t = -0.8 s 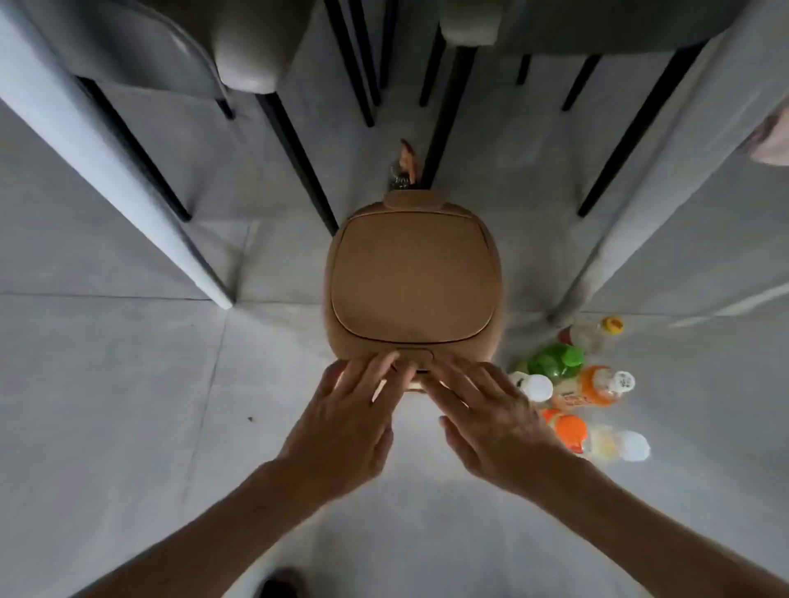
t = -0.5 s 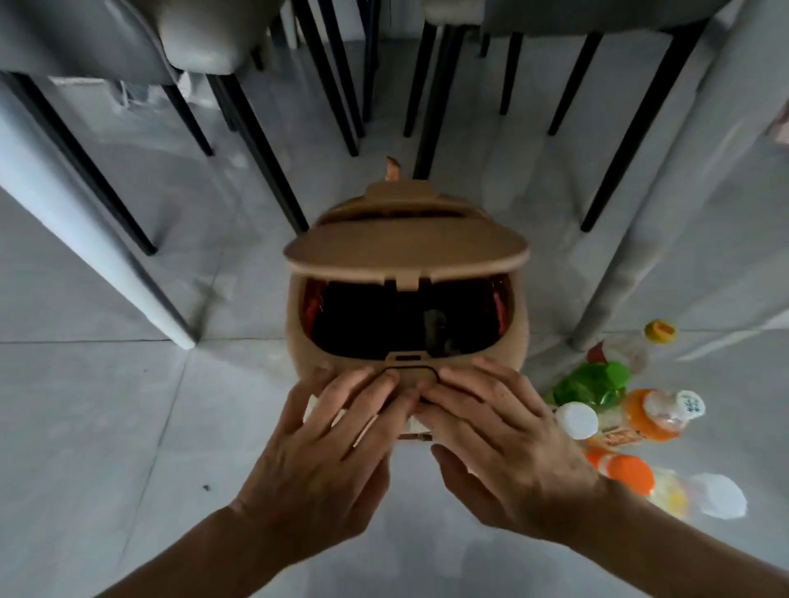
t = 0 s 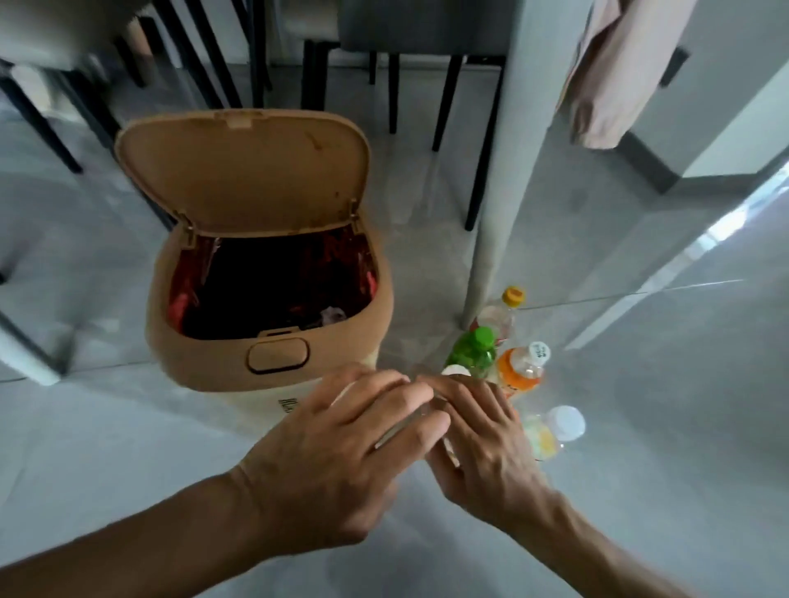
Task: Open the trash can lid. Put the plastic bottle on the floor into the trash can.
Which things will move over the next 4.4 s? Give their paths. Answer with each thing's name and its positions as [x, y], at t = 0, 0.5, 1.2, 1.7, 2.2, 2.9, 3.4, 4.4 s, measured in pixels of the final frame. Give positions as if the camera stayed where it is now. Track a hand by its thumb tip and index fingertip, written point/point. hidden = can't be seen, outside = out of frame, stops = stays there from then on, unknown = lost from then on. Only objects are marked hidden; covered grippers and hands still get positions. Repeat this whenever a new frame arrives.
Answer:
clear bottle with white cap and red label: [454, 376] [429, 326] [340, 144] [255, 256] [253, 280] [249, 270] stops
orange bottle with orange cap: [480, 423] [480, 423] [496, 226] [319, 250] [315, 277] [319, 265] stops
green plastic bottle: [472, 353] [472, 353] [472, 353] [472, 353] [472, 353] [456, 388] [441, 420] [232, 302]
clear bottle with white cap and yellow label: [545, 435] [545, 435] [545, 435] [545, 435] [545, 435] [545, 435] [533, 439] [276, 282]
left hand: [392, 449]/[432, 403] [459, 426]/[483, 373] outside [269, 227]/[252, 182] [249, 276]/[247, 269] [505, 368]/[518, 321] [469, 386]/[474, 370] [205, 292]/[217, 283]
right hand: [430, 422]/[423, 396] [489, 447]/[476, 409] [511, 186]/[547, 136] [301, 209]/[308, 170] [305, 254]/[298, 240] [552, 379]/[571, 343] [530, 420]/[540, 373] [267, 260]/[280, 223]

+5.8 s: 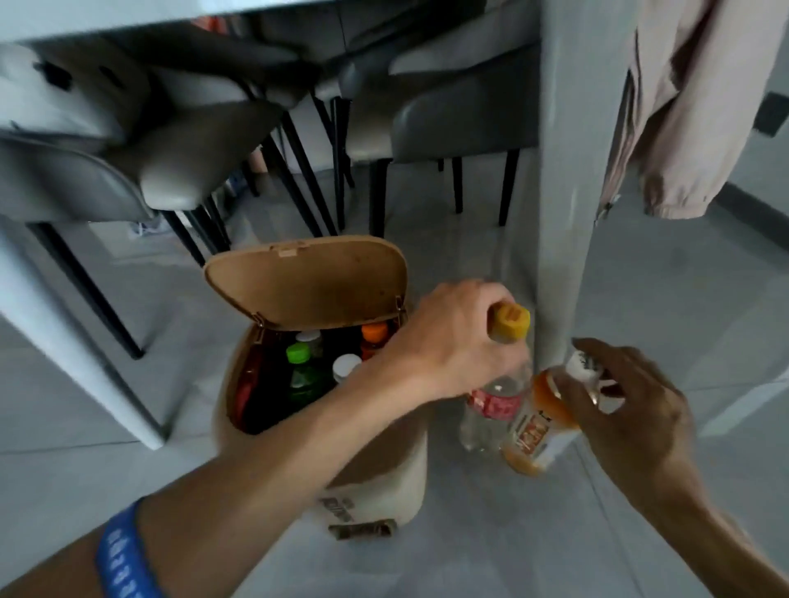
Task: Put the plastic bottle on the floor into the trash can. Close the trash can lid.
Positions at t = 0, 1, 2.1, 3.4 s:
orange-labelled bottle with printed white cap: [549, 417] [399, 362] [408, 394] hidden
clear bottle with yellow cap: [496, 388] [275, 407] [244, 417] hidden
left hand: [531, 346]/[515, 329] [267, 417]/[268, 404] [246, 422]/[247, 428] [264, 484]/[268, 433]
right hand: [557, 380]/[568, 348] [328, 334]/[345, 301] [379, 385]/[386, 399] [344, 467]/[363, 420]

